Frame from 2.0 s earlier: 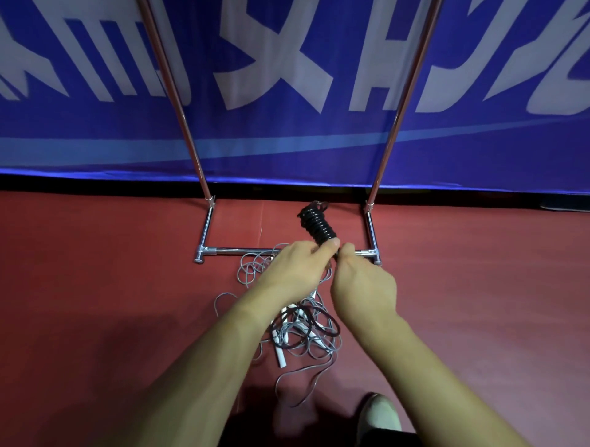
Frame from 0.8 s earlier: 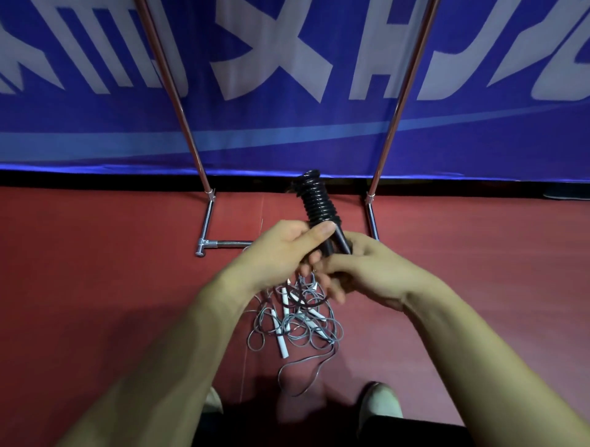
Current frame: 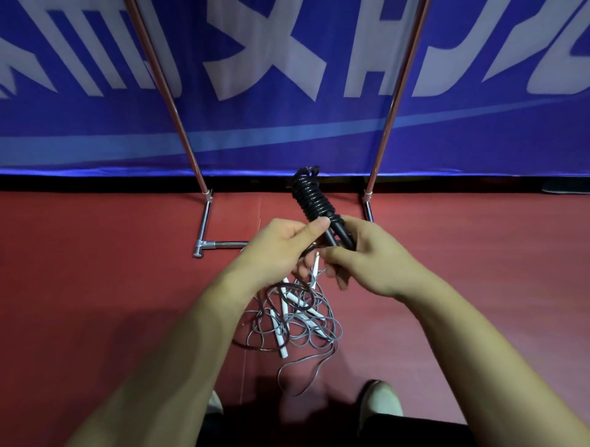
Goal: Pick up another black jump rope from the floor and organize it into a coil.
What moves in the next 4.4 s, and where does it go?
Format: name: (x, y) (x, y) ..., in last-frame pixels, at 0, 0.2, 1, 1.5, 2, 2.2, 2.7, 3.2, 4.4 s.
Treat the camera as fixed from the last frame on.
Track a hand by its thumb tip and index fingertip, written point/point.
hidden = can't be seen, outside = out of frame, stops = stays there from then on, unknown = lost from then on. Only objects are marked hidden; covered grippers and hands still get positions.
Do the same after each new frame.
black jump rope: (324, 214) (324, 217) (313, 226) (303, 214) (318, 214) (318, 226) (312, 223) (300, 217) (297, 224)
left hand: (327, 217)/(318, 255) (321, 217)/(311, 252) (329, 220)/(322, 260) (320, 211)/(331, 240) (327, 216)/(322, 252) (327, 229)/(314, 267) (317, 220)/(310, 256) (323, 213)/(319, 240) (322, 213)/(315, 256)
right hand: (322, 251)/(320, 240) (328, 249)/(324, 226) (336, 248)/(330, 220) (306, 237)/(320, 199) (319, 247)/(330, 260) (324, 257)/(343, 262) (320, 245)/(329, 249) (314, 247)/(304, 231) (318, 250)/(324, 246)

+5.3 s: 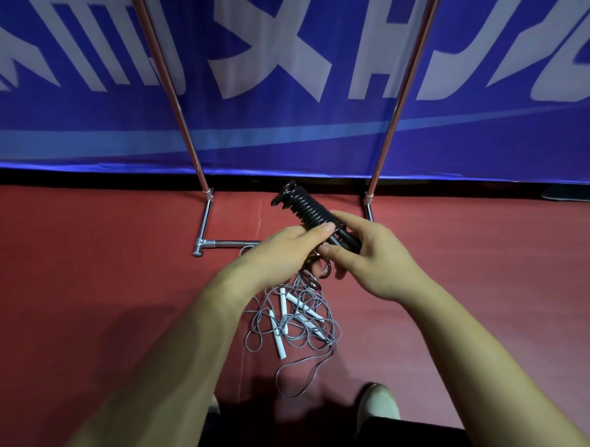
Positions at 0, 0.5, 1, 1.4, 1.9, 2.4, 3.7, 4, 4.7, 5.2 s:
black jump rope: (319, 219) (342, 193) (367, 172) (383, 160) (347, 192) (324, 198) (313, 214) (311, 216) (306, 206) (302, 221)
left hand: (334, 223)/(335, 255) (315, 267)/(314, 262) (295, 305)/(286, 302) (291, 331)/(262, 338) (287, 223)/(266, 252) (325, 229)/(343, 228) (325, 220)/(320, 258) (328, 219)/(311, 255) (326, 215)/(328, 230) (326, 221)/(325, 245)
right hand: (323, 248)/(316, 220) (336, 216)/(335, 191) (358, 196)/(359, 173) (371, 189)/(374, 164) (341, 213)/(342, 188) (320, 223)/(317, 198) (320, 242)/(313, 216) (331, 245)/(328, 244) (313, 247)/(304, 238) (321, 252)/(338, 245)

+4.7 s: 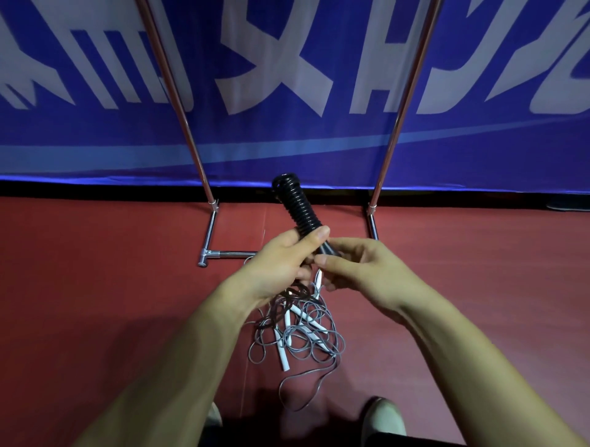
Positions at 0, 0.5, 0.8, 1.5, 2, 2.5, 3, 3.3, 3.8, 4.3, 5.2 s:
black jump rope: (307, 220) (303, 235) (310, 233) (310, 230) (310, 236) (299, 224) (335, 195) (327, 205) (294, 205) (309, 216) (290, 232)
left hand: (327, 229)/(329, 244) (327, 234)/(326, 258) (325, 240)/(323, 256) (332, 235)/(322, 272) (327, 242)/(326, 267) (320, 225)/(325, 246) (327, 260)/(328, 273) (334, 277)/(314, 301) (311, 250)/(316, 246) (311, 236)/(310, 254) (306, 219)/(308, 258)
right hand: (314, 260)/(305, 252) (322, 264)/(339, 258) (317, 270)/(327, 265) (319, 264)/(327, 264) (323, 264)/(322, 247) (315, 254)/(313, 223) (352, 224)/(350, 212) (348, 231)/(344, 212) (319, 236)/(313, 219) (337, 242)/(329, 226) (324, 260)/(308, 237)

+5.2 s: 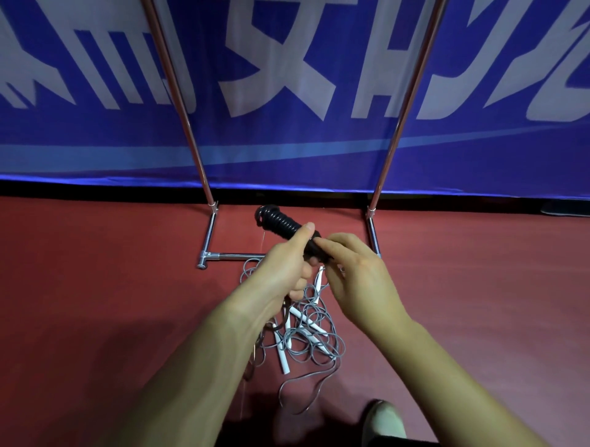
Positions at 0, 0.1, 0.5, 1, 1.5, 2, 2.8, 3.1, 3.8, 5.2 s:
black jump rope: (297, 234) (291, 229) (319, 232) (294, 226) (308, 232) (310, 222) (322, 223) (317, 227) (304, 260) (341, 272)
left hand: (313, 221)/(315, 260) (312, 221)/(316, 257) (330, 232)/(333, 272) (314, 223)/(327, 251) (323, 226)/(336, 268) (327, 212)/(339, 243) (325, 218)/(343, 257) (321, 227)/(337, 264) (321, 288)/(301, 297) (330, 220)/(330, 239)
right hand: (330, 262)/(315, 239) (320, 257)/(317, 240) (333, 255)/(335, 242) (323, 246)/(318, 237) (329, 264)/(344, 250) (338, 260)/(343, 248) (336, 256)/(346, 251) (328, 269)/(343, 249) (321, 277)/(322, 268) (329, 232)/(313, 232)

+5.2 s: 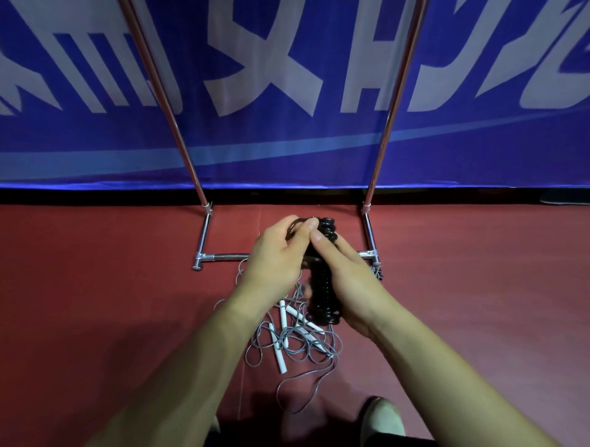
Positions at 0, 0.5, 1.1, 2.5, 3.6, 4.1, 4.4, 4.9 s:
black jump rope: (324, 272) (343, 262) (336, 341) (353, 272) (352, 278) (351, 283) (345, 280) (337, 269)
left hand: (312, 219)/(313, 238) (293, 222)/(302, 239) (322, 293)/(292, 301) (318, 224)/(312, 239) (314, 207)/(340, 203) (318, 209)/(341, 219) (320, 205)/(332, 218) (322, 211)/(331, 207)
right hand: (310, 232)/(296, 232) (333, 221)/(329, 236) (290, 333)/(320, 351) (341, 224)/(316, 259) (335, 231)/(308, 267) (336, 223)/(293, 230) (335, 240)/(295, 270) (327, 246)/(315, 257)

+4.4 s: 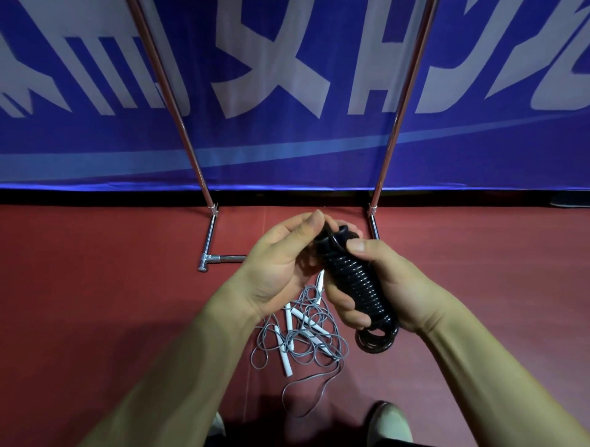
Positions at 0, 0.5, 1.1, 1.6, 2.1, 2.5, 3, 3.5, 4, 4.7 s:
black jump rope: (358, 286) (349, 275) (360, 272) (350, 283) (342, 276) (346, 274) (341, 275) (339, 269) (343, 262) (302, 208)
left hand: (333, 209)/(344, 222) (334, 216)/(343, 211) (338, 228)/(344, 225) (323, 242)/(326, 241) (319, 228)/(335, 216) (323, 225)/(329, 214) (325, 234)/(333, 228) (326, 223)/(336, 228) (308, 277)/(350, 233) (306, 191)/(303, 164)
right hand: (348, 245)/(305, 275) (339, 251)/(326, 261) (338, 251)/(323, 244) (332, 262)/(326, 254) (330, 238)/(323, 246) (332, 226)/(330, 235) (332, 235)/(330, 237) (332, 217)/(325, 224) (356, 223)/(328, 232) (298, 223)/(301, 201)

